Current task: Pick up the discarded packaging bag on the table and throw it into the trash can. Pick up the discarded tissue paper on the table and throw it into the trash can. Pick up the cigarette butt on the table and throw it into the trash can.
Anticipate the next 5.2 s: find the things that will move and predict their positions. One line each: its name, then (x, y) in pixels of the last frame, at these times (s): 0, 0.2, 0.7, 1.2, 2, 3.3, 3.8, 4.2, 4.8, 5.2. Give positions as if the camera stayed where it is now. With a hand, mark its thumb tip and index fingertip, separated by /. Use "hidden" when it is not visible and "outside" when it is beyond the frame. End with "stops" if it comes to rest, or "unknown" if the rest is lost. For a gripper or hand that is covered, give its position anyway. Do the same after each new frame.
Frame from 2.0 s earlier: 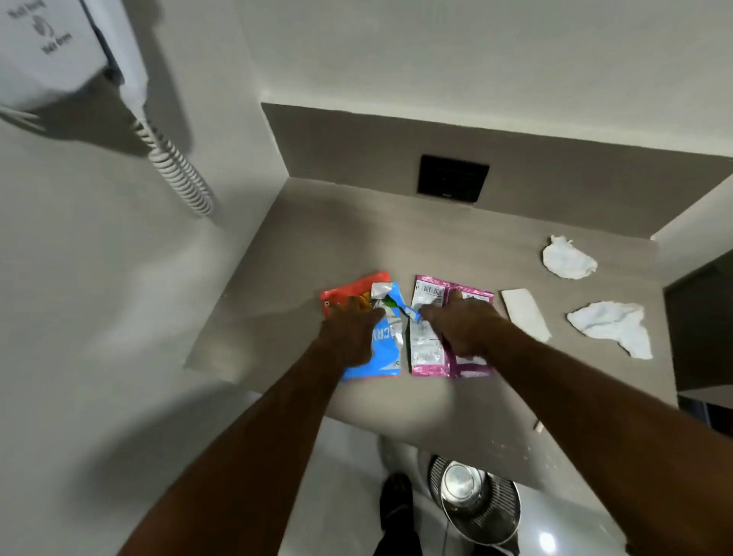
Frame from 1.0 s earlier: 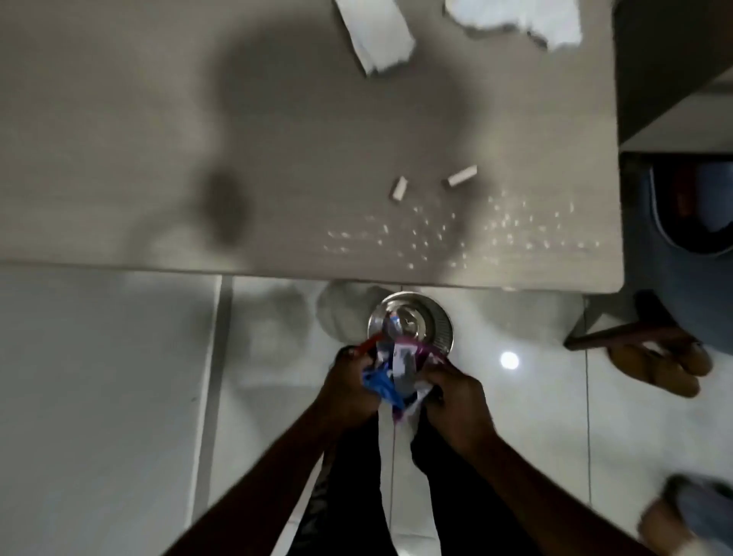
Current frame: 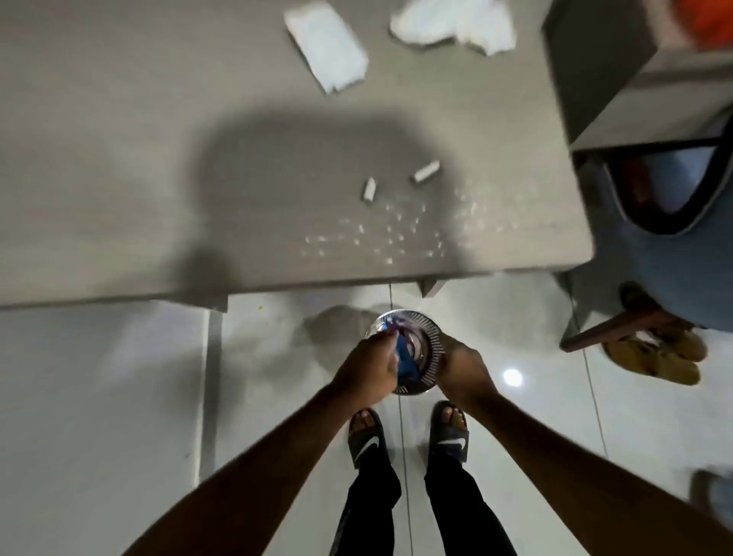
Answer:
folded rectangular white tissue: (328, 47) (328, 47) (351, 71) (366, 160) (393, 319) hidden hidden hidden hidden hidden
round crumpled white tissue: outside outside outside outside (396, 295) hidden hidden hidden hidden hidden
long crumpled white tissue: (456, 23) (456, 23) (456, 23) (440, 21) (472, 281) hidden hidden hidden hidden hidden
short white cigarette butt: (370, 189) (370, 189) (370, 189) (370, 189) (370, 189) (370, 189) (369, 183) (385, 299) hidden hidden
longer white cigarette butt: (426, 171) (426, 171) (426, 171) (426, 171) (426, 171) (426, 171) (417, 171) (429, 291) hidden hidden
left hand: (393, 355)/(396, 335) (411, 371)/(424, 323) outside outside (399, 302)/(397, 291) (399, 345)/(394, 332) (357, 184)/(356, 184) (392, 303)/(392, 297) (402, 363)/(387, 341) (473, 362)/(467, 335)
right hand: (425, 365)/(428, 345) (436, 357)/(417, 313) outside (441, 17)/(457, 33) (487, 291)/(477, 282) (464, 362)/(454, 312) (431, 175)/(421, 180) (448, 305)/(432, 280) (423, 364)/(434, 351) (490, 347)/(499, 318)

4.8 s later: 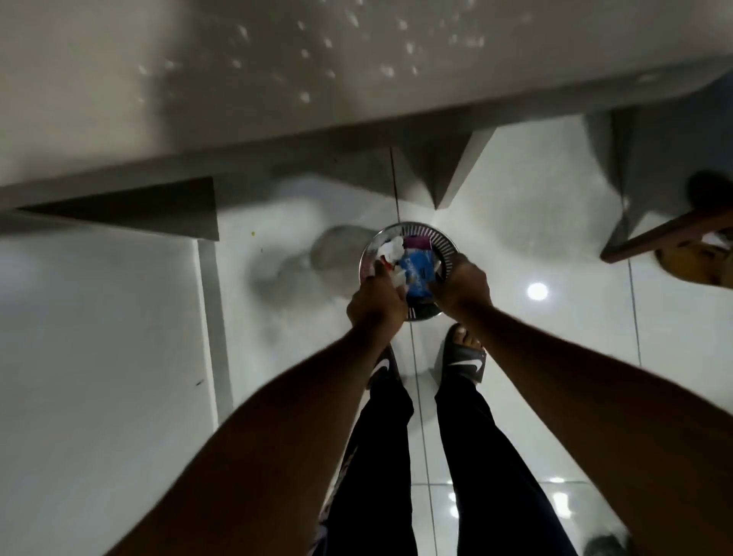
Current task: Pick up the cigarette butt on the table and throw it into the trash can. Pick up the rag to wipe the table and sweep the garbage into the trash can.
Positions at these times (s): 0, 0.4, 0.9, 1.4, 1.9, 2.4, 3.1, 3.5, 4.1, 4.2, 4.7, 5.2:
coral red rag: hidden hidden hidden hidden hidden (576, 291) (613, 311) hidden hidden hidden (372, 357) (445, 283)
round metal mesh trash can: (409, 271) (409, 271) (409, 271) (409, 271) (409, 271) (409, 271) (415, 248) (380, 271) (254, 349) (234, 340) (268, 323) (400, 285)
left hand: (402, 283)/(383, 257) (486, 282)/(478, 239) unknown
right hand: (429, 283)/(444, 267) (517, 256)/(534, 209) unknown

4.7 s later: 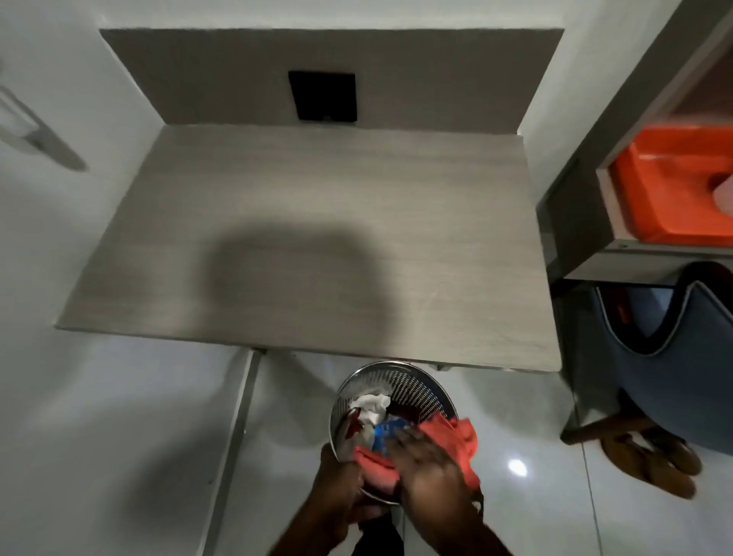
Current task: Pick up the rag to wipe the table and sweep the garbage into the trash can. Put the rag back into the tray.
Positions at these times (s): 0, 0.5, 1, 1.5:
coral red rag: (435, 449) (450, 428) (470, 440) outside
round metal mesh trash can: (393, 424) (418, 424) (462, 429) (462, 429)
left hand: (376, 460)/(375, 450) (406, 444)/(405, 437) (459, 402)/(458, 427) outside
right hand: (397, 476)/(387, 453) (469, 454)/(460, 427) (484, 472)/(479, 431) outside

